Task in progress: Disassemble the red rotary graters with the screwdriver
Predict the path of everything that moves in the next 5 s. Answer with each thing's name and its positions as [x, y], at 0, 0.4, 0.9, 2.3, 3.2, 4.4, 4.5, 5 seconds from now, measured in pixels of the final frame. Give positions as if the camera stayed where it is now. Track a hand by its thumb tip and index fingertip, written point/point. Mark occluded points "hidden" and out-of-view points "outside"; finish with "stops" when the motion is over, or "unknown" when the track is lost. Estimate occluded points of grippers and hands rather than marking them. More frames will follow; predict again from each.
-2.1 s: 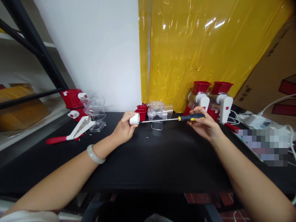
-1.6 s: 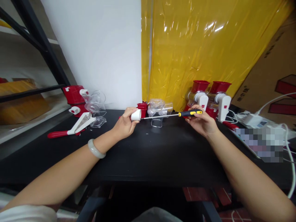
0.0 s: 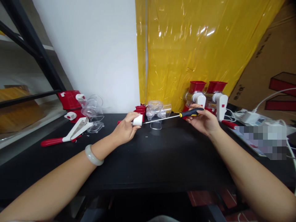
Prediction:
black and yellow screwdriver: [180, 115] [179, 116] [181, 116] [177, 123] [178, 121] [170, 129] stops
white crank arm with red handle: [136, 121] [137, 121] [137, 121] [136, 128] [115, 136] [134, 129] [134, 128] [137, 122]
left hand: [140, 127]/[140, 115] [139, 126]/[139, 115] [139, 126]/[139, 115] [139, 131]/[141, 121] [147, 137]/[146, 137] [135, 132]/[133, 129] [135, 131]/[132, 129] [142, 126]/[142, 122]
right hand: [197, 110]/[195, 107] [194, 109]/[193, 110] [197, 109]/[195, 110] [191, 113]/[191, 114] [193, 113]/[192, 113] [179, 132]/[178, 126] stops

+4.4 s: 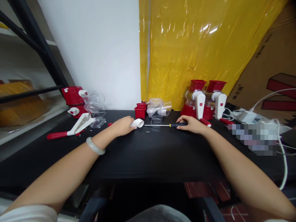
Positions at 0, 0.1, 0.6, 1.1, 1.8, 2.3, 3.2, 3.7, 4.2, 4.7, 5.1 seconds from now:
black and yellow screwdriver: [170, 125] [170, 126] [170, 127] [184, 133] stops
white crank arm with red handle: [135, 125] [136, 124] [140, 118] [140, 116] [145, 123] [146, 124] [145, 121] [144, 121] [126, 108] [131, 128] [131, 132]
left hand: [136, 128]/[134, 125] [136, 127]/[133, 125] [144, 122]/[143, 118] [143, 118]/[143, 117] [147, 129]/[147, 120] [149, 131]/[145, 121] [146, 131]/[145, 117] [145, 130]/[145, 117] [131, 114]/[131, 105] [141, 116]/[136, 125] [141, 122]/[135, 128]
right hand: [178, 128]/[178, 124] [177, 129]/[177, 124] [176, 128]/[178, 123] [156, 129]/[160, 130] [148, 123]/[147, 128] [148, 124]/[145, 127] [148, 123]/[143, 122] [148, 123]/[146, 125] [160, 115]/[163, 122] [162, 114]/[165, 119] [159, 117]/[161, 123]

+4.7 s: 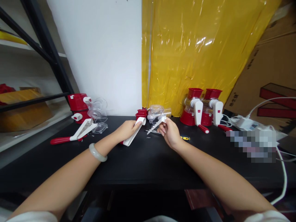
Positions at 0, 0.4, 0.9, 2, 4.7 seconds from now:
white crank arm with red handle: [133, 134] [132, 138] [133, 138] [115, 140] [115, 140]
white crank cover plate: [156, 125] [154, 128] [154, 129] [154, 126] [88, 133]
left hand: [142, 122]/[138, 130] [142, 128]/[136, 134] [140, 133]/[138, 129] [153, 138]/[153, 125] [132, 127]/[129, 126]
right hand: [163, 121]/[165, 125] [159, 123]/[161, 129] stops

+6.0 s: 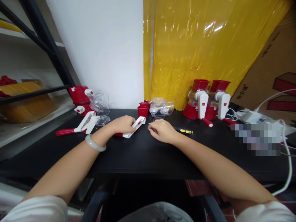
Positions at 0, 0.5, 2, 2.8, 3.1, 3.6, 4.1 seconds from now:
white crank arm with red handle: [134, 127] [136, 133] [137, 130] [137, 129] [140, 130] [139, 134] [139, 134]
left hand: [136, 129]/[134, 128] [138, 136]/[138, 134] [138, 130]/[140, 131] [138, 129]/[138, 129] [140, 131]/[142, 131] [141, 134]/[148, 131] [141, 136]/[149, 132]
right hand: [150, 130]/[150, 130] [147, 131]/[145, 129] [155, 128]/[154, 127] [154, 129]/[154, 129] [150, 127]/[150, 119] [149, 131]/[148, 127] [148, 132]/[149, 127]

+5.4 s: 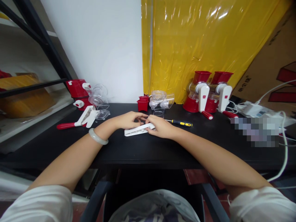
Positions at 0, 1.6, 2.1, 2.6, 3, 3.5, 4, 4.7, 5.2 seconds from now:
white crank arm with red handle: [139, 130] [72, 116] [76, 115] [80, 115] stops
clear plastic grater housing: [160, 100] [160, 100] [160, 100] [160, 100] [160, 100] [160, 100] [152, 86] [141, 95] [143, 93]
left hand: [141, 126]/[150, 117] [82, 114]/[73, 114] unknown
right hand: [147, 130]/[147, 127] [146, 126]/[143, 115] [146, 126]/[142, 116] [147, 126]/[143, 118] [146, 126]/[143, 119] [146, 127]/[142, 120] [151, 119]/[148, 108] [150, 119]/[154, 104] [151, 116]/[160, 97]

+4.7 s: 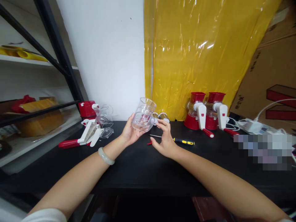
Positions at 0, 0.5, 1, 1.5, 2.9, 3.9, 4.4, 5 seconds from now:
black and yellow screwdriver: [175, 140] [175, 140] [175, 140] [173, 140] [182, 127] [180, 123] [181, 127] [180, 123]
clear plastic grater housing: [144, 115] [146, 114] [142, 119] [142, 120] [141, 126] [142, 128] stops
left hand: [135, 114]/[146, 118] [139, 123]/[139, 112] [141, 128]/[135, 110] [140, 127]/[137, 112] [140, 133]/[143, 117] [142, 135]/[145, 117] stops
right hand: [153, 138]/[156, 124] [154, 134]/[162, 117] [154, 135]/[153, 117] [179, 147]/[177, 138] [186, 130]/[186, 127] [189, 123]/[190, 118] [188, 122]/[189, 125] [192, 123]/[194, 115]

